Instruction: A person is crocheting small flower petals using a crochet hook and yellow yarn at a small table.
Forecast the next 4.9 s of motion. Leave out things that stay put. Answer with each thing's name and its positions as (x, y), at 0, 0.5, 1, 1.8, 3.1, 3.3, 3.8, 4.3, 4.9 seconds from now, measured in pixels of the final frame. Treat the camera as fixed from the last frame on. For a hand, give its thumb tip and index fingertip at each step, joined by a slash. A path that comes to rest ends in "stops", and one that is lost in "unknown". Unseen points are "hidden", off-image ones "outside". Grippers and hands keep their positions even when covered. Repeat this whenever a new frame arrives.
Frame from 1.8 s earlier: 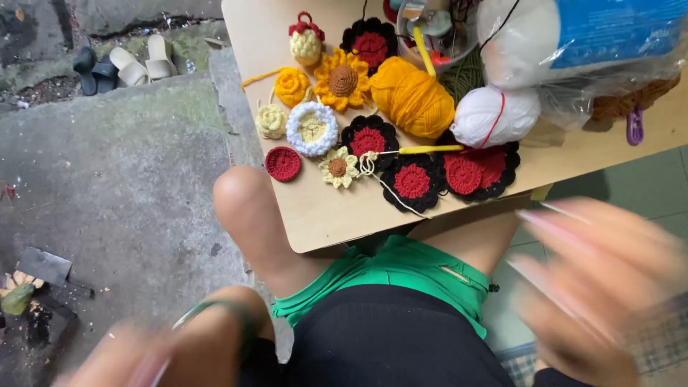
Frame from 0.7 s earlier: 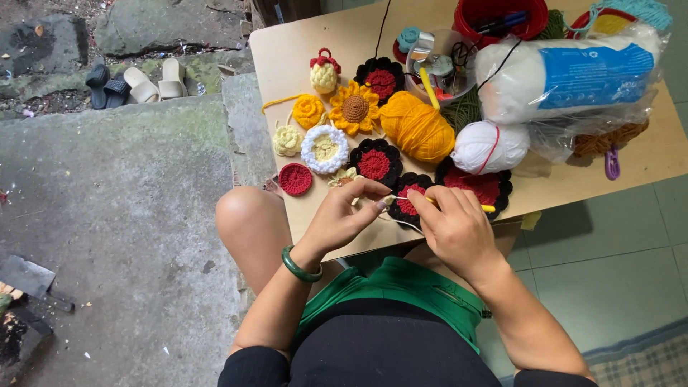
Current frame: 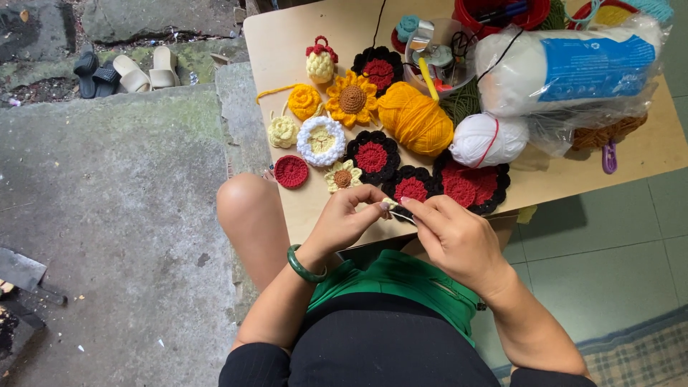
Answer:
yellow-handled crochet hook: (426, 210) (417, 222) (414, 219) hidden (411, 214) (414, 221) (411, 223) (409, 224) (416, 223)
small pale yellow crochet piece with yarn: (388, 203) (391, 213) (392, 207) (393, 205) (388, 207) (387, 212) (387, 214) (390, 221) (402, 218)
left hand: (388, 205)/(394, 206) (392, 215)/(394, 213) (396, 211)/(397, 201) (385, 220)/(380, 214) (389, 213)/(387, 211) (389, 215)/(386, 214) (390, 218)/(385, 217) (383, 220)/(380, 213) (389, 219)/(382, 206)

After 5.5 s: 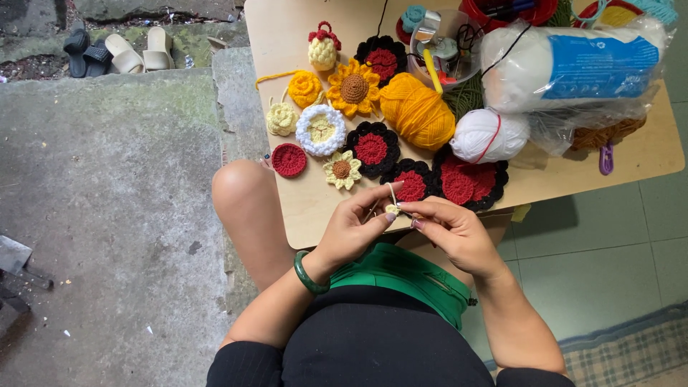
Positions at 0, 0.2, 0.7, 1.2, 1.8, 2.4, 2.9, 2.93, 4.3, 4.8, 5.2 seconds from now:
yellow-handled crochet hook: (414, 219) (413, 219) (413, 220) (415, 220) (418, 222) (437, 225) (428, 222) (428, 222) hidden hidden hidden
left hand: (393, 217)/(398, 183) (396, 218)/(390, 168) (394, 214)/(381, 160) (395, 219)/(381, 159) (396, 225)/(388, 168) (398, 222)/(389, 167) (399, 222)/(389, 168) (399, 221)/(389, 167) (395, 209)/(377, 161) stops
right hand: (413, 222)/(402, 205) (413, 222)/(401, 205) (414, 224)/(401, 207) (417, 225)/(404, 210) (432, 229)/(408, 222) (432, 227)/(409, 216) (425, 227)/(410, 214) (425, 229)/(410, 215) (430, 220)/(407, 205) stops

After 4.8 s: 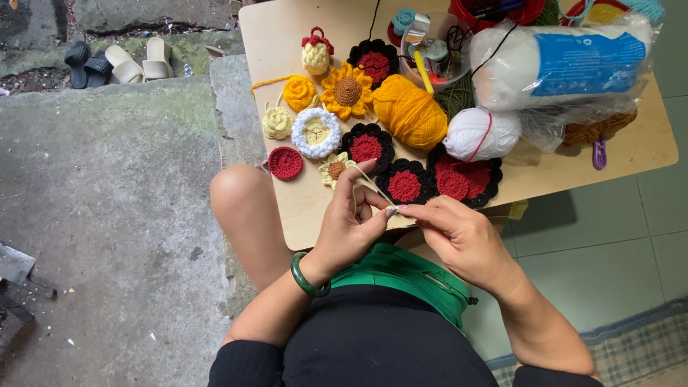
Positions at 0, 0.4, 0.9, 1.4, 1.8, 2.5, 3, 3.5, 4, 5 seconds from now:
yellow-handled crochet hook: hidden hidden (409, 212) (405, 208) (409, 207) (416, 210) (420, 212) (419, 222) stops
small pale yellow crochet piece with yarn: (394, 210) (394, 207) (390, 195) (396, 191) (395, 196) (389, 193) (400, 201) (397, 209) (396, 209) (405, 214)
left hand: (391, 212)/(374, 161) (389, 212)/(374, 162) (383, 198)/(373, 177) (389, 200)/(359, 162) (395, 198)/(356, 141) (383, 197)/(355, 139) (395, 206)/(381, 147) (398, 215)/(388, 145) (390, 214)/(385, 147) (389, 219)/(382, 191)
right hand: (422, 223)/(400, 210) (424, 220)/(401, 207) (408, 210)/(393, 193) (405, 204)/(404, 189) (404, 207)/(402, 191) (412, 210)/(395, 194) (422, 218)/(408, 193) (419, 220)/(401, 198) (419, 221)/(404, 200) (428, 223)/(410, 206)

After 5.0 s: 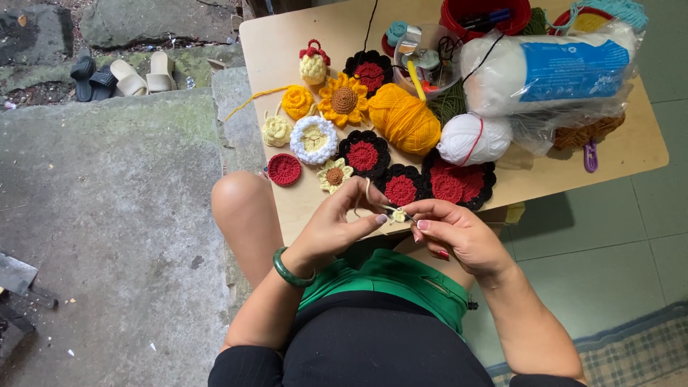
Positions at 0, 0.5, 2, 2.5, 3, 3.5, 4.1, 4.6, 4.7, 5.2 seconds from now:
yellow-handled crochet hook: (417, 224) (415, 232) (413, 230) (407, 212) (413, 211) (413, 214) (414, 223) (414, 224) (414, 224) hidden
small pale yellow crochet piece with yarn: (399, 216) (394, 229) (395, 205) (395, 202) (395, 205) (391, 210) (397, 215) (403, 221) (401, 219) (397, 215)
left hand: (383, 221)/(376, 194) (383, 224)/(372, 217) (388, 204)/(397, 192) (395, 205)/(385, 173) (395, 208)/(388, 172) (387, 211)/(388, 176) (397, 219)/(400, 182) (399, 223)/(401, 184) (397, 222)/(401, 182) (394, 217)/(396, 180)
right hand: (421, 225)/(404, 209) (416, 233)/(400, 221) (409, 216)/(401, 199) (404, 211)/(407, 200) (414, 214)/(411, 207) (417, 221)/(412, 219) (418, 227)/(408, 208) (418, 227)/(409, 210) (417, 227)/(409, 210) (424, 229)/(404, 215)

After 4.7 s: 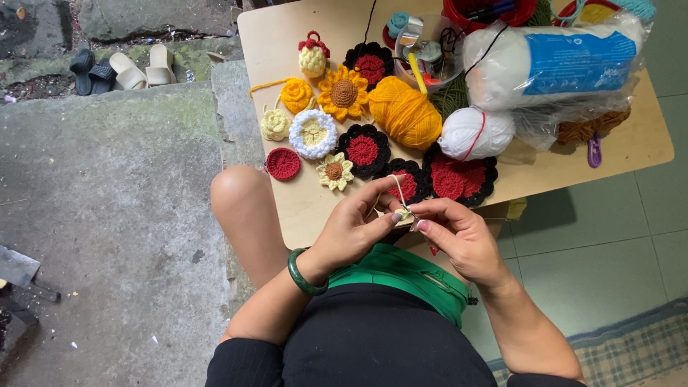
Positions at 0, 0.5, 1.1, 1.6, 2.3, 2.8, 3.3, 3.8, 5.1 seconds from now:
small pale yellow crochet piece with yarn: (403, 216) (399, 211) (397, 199) (399, 195) (394, 198) (400, 206) (407, 212) (399, 205) (399, 227)
left hand: (399, 219)/(403, 178) (395, 214)/(398, 176) (393, 205)/(390, 172) (393, 202)/(380, 170) (391, 204)/(377, 153) (398, 210)/(398, 163) (403, 210)/(418, 187) (398, 210)/(391, 159) (397, 227)/(414, 187)
right hand: (419, 224)/(411, 207) (426, 226)/(406, 212) (418, 217)/(402, 203) (410, 215)/(404, 198) (421, 213)/(400, 196) (420, 219)/(407, 197) (418, 216)/(411, 202) (417, 216)/(417, 208) (425, 235)/(407, 223)

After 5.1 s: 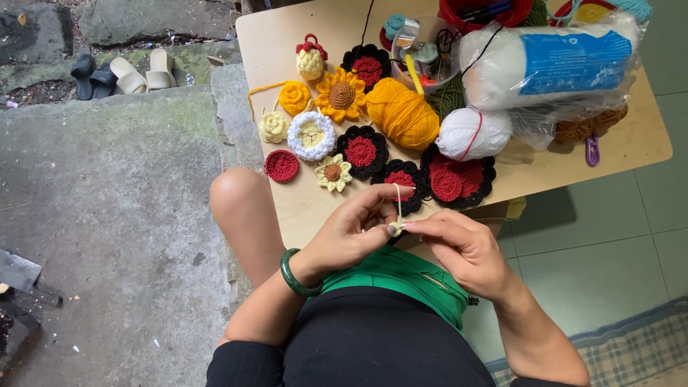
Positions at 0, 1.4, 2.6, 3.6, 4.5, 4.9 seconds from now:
small pale yellow crochet piece with yarn: (396, 228) (401, 207) (404, 208) (410, 216) (409, 213) (409, 210)
left hand: (393, 228)/(410, 188) (399, 213)/(407, 173) (403, 212)/(402, 168) (410, 220)/(417, 181) (405, 217)/(409, 179) (408, 214)/(416, 181)
right hand: (421, 236)/(403, 224) (433, 224)/(409, 206) (424, 220)/(425, 211) (427, 231)/(418, 210) (435, 227)/(417, 215) (435, 227)/(415, 215)

